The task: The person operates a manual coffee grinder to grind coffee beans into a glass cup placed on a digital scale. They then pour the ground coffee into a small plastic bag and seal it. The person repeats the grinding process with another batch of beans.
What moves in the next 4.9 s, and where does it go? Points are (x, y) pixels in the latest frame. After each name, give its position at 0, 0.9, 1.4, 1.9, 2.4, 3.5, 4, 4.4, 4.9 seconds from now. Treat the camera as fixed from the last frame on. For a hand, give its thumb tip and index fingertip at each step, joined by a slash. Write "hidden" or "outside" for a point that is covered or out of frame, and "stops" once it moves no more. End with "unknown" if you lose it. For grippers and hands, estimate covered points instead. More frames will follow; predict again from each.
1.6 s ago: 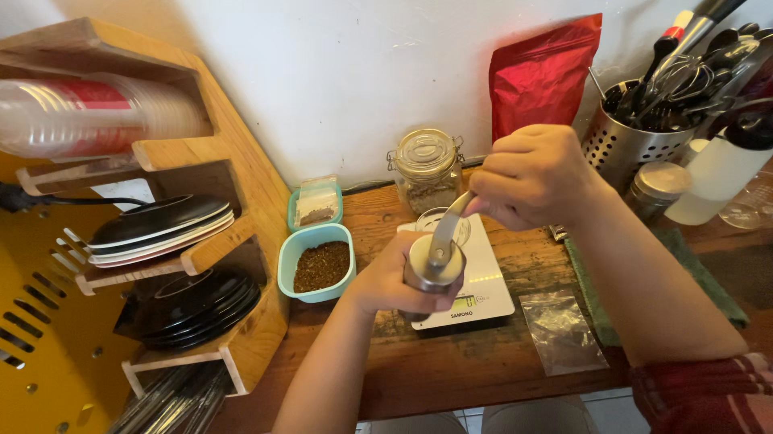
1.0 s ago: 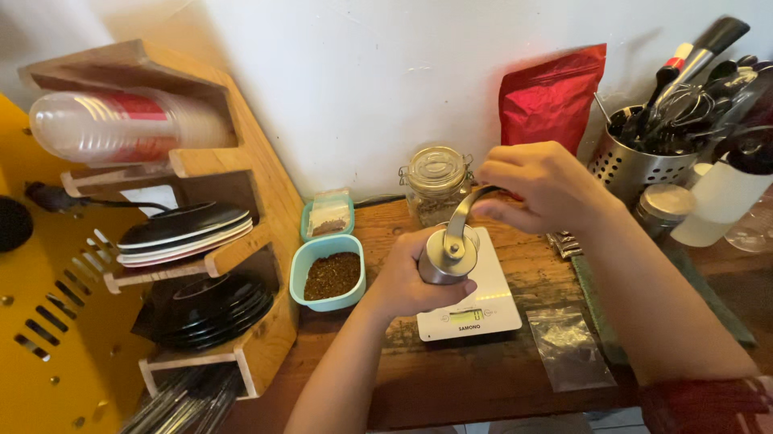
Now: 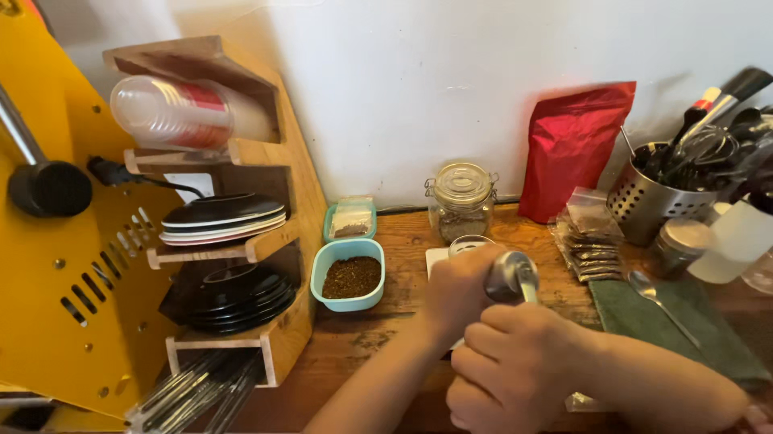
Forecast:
steel coffee grinder body: (506, 277) (437, 241) (498, 291) (455, 251) hidden (437, 242) (460, 264) (481, 283) (436, 242)
metal crank handle with black knob: (529, 293) (477, 214) (482, 235) (488, 262) hidden (480, 252) (470, 244) (463, 238) (482, 243)
left hand: (515, 286)/(516, 264) (476, 246)/(455, 230) (512, 301)/(506, 273) (484, 253)/(458, 231) (452, 271)/(478, 256) (465, 243)/(440, 221) (480, 271)/(476, 270) (503, 281)/(483, 252) (469, 243)/(442, 226)
right hand: (443, 400)/(483, 392) (525, 225)/(543, 241) (408, 222)/(430, 228) (464, 362)/(500, 367) (356, 303)/(388, 290) (473, 338)/(497, 343) (361, 297)/(392, 299) (427, 168)/(451, 164) (479, 297)/(514, 305)

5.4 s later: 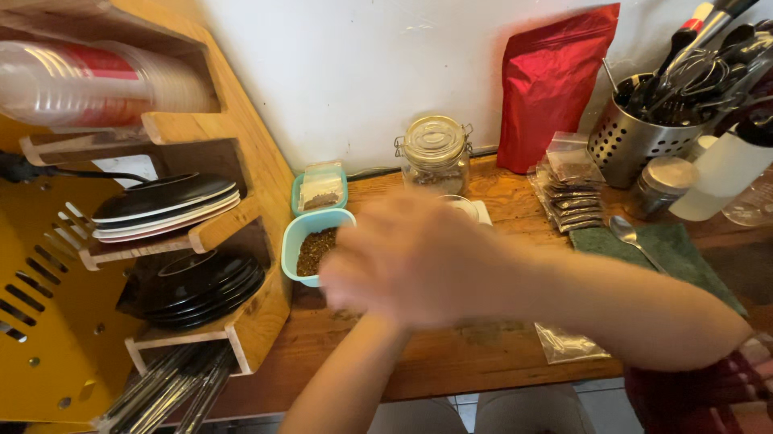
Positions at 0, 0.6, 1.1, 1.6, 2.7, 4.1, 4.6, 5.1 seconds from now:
steel coffee grinder body: (400, 210) (394, 213) (392, 212) (468, 256) (449, 228) (429, 219) (457, 256) (394, 208)
metal crank handle with black knob: (432, 185) (414, 161) (439, 219) (439, 229) (469, 245) (457, 237) (432, 209) (444, 204)
left hand: (458, 240)/(460, 219) (432, 203)/(400, 194) (433, 201)/(404, 194) (485, 244)/(446, 251) (470, 229)/(460, 229) (450, 215)/(430, 195) (476, 241)/(453, 227) (431, 201)/(406, 189)
right hand: (336, 286)/(352, 275) (451, 121)/(475, 125) (422, 321)/(460, 312) (358, 176)/(395, 155) (380, 331)/(410, 351) (416, 335)/(442, 342) (390, 128)/(425, 121) (481, 249)/(504, 265)

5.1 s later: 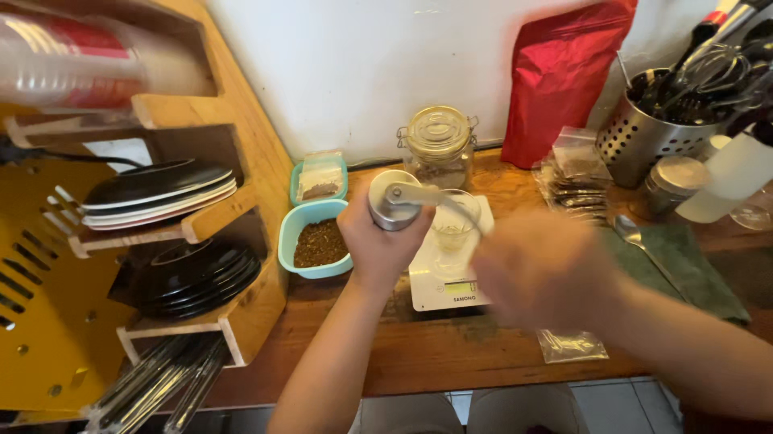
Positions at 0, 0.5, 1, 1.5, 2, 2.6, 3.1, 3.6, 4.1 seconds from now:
steel coffee grinder body: (394, 203) (472, 242) (388, 202) (475, 239) (454, 247) (422, 216) (451, 234) (481, 253) (374, 204)
metal crank handle with black knob: (446, 201) (490, 251) (423, 171) (496, 263) (449, 184) (458, 245) (457, 231) (457, 218) (414, 162)
left hand: (432, 196)/(407, 183) (486, 238)/(452, 237) (424, 187)/(392, 179) (495, 232)/(469, 219) (497, 239)/(464, 228) (461, 206)/(433, 198) (493, 247)/(454, 244) (509, 244)/(485, 219) (420, 193)/(386, 185)
right hand: (483, 249)/(506, 267) (344, 314)/(366, 313) (477, 173)/(503, 171) (387, 338)/(400, 342) (434, 107)/(471, 107) (411, 341)/(436, 351) (351, 202)/(383, 203) (403, 128)/(439, 127) (474, 142)/(503, 153)

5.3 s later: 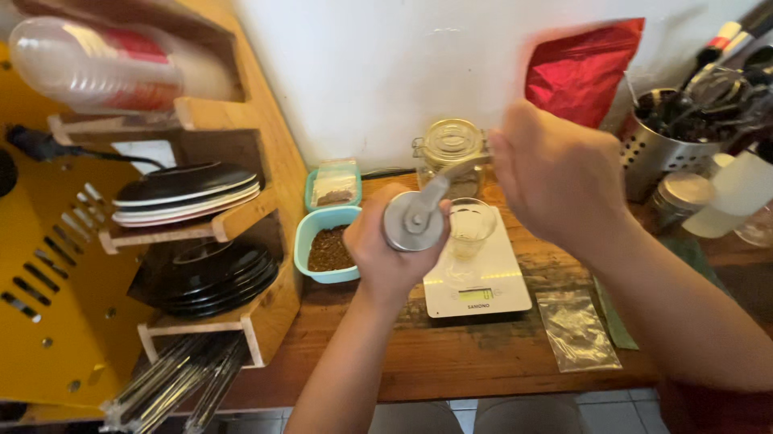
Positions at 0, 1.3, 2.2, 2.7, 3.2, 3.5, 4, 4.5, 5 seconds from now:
steel coffee grinder body: (413, 223) (415, 214) (431, 235) (472, 237) (506, 237) (439, 238) (452, 225) (435, 249) (433, 220)
metal crank handle with black knob: (443, 178) (460, 188) (448, 184) (502, 264) (464, 198) (449, 171) (495, 244) (418, 191) (491, 195)
left hand: (446, 204)/(407, 195) (449, 206)/(413, 184) (472, 228)/(434, 205) (495, 238)/(472, 211) (499, 250)/(485, 236) (484, 232)/(447, 230) (480, 217)/(456, 205) (471, 225)/(438, 210) (469, 213)/(441, 198)
right hand: (497, 132)/(523, 147) (531, 185)/(548, 209) (486, 108)/(522, 113) (422, 373)/(452, 388) (349, 219)/(360, 230) (468, 94)/(496, 104) (443, 335)/(466, 354) (426, 114)/(419, 101) (514, 210)/(533, 221)

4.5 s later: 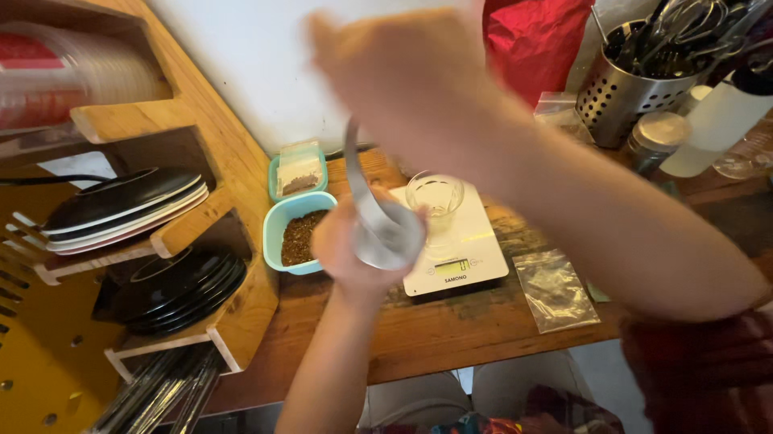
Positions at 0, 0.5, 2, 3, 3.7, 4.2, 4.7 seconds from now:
steel coffee grinder body: (388, 237) (387, 205) (383, 203) (405, 219) (416, 207) (386, 218) (393, 218)
metal crank handle with black knob: (356, 181) (434, 176) (495, 179) (505, 187) stops
steel grinder catch cup: hidden hidden (422, 242) (449, 247) (469, 254) (469, 267) (464, 268)
left hand: (423, 207)/(386, 195) (423, 192)/(391, 180) (425, 209)/(413, 189) (474, 211)/(449, 200) (370, 179)/(426, 176) (351, 196)/(391, 200) (361, 198)/(399, 202)
right hand: (358, 91)/(346, 77) (467, 184)/(490, 192) (490, 213)/(510, 191) (410, 250)/(432, 207) (438, 279)/(449, 255) (451, 301)/(448, 266) (449, 303)/(445, 268)

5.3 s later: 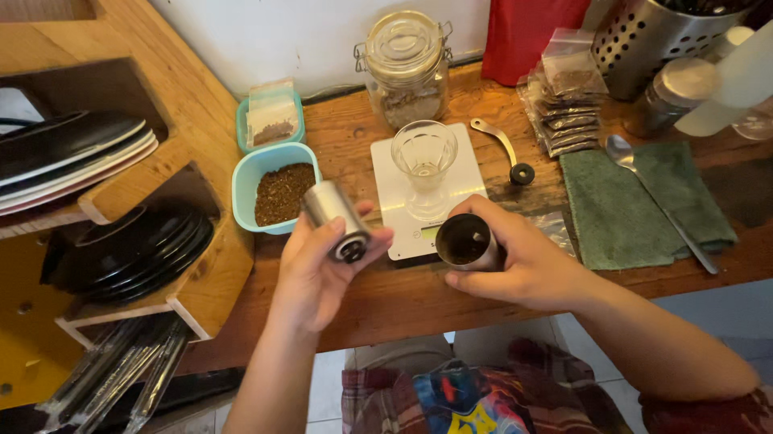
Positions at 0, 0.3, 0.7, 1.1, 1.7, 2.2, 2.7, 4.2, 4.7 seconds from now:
steel coffee grinder body: (336, 222) (326, 239) (354, 231) (357, 228) (357, 231) stops
steel grinder catch cup: (467, 242) (466, 247) (464, 251) (457, 275) (469, 285) (465, 278) stops
small empty clear plastic bag: (553, 233) (553, 233) (553, 233) (553, 233) (553, 233) (553, 233) (553, 233) (387, 180) (399, 208)
left hand: (340, 220)/(337, 195) (359, 264)/(316, 209) (385, 262)/(341, 195) (381, 256)/(339, 193) (379, 260)/(343, 201) (377, 268)/(331, 213) (418, 336)/(410, 324) (376, 192)/(417, 123) (381, 209)/(425, 170)
right hand: (453, 279)/(447, 236) (453, 280)/(445, 241) (450, 286)/(442, 242) (436, 314)/(431, 252) (447, 328)/(446, 265) (448, 321)/(448, 260) (549, 248)/(550, 212) (416, 158)/(376, 159) (420, 193)/(366, 190)

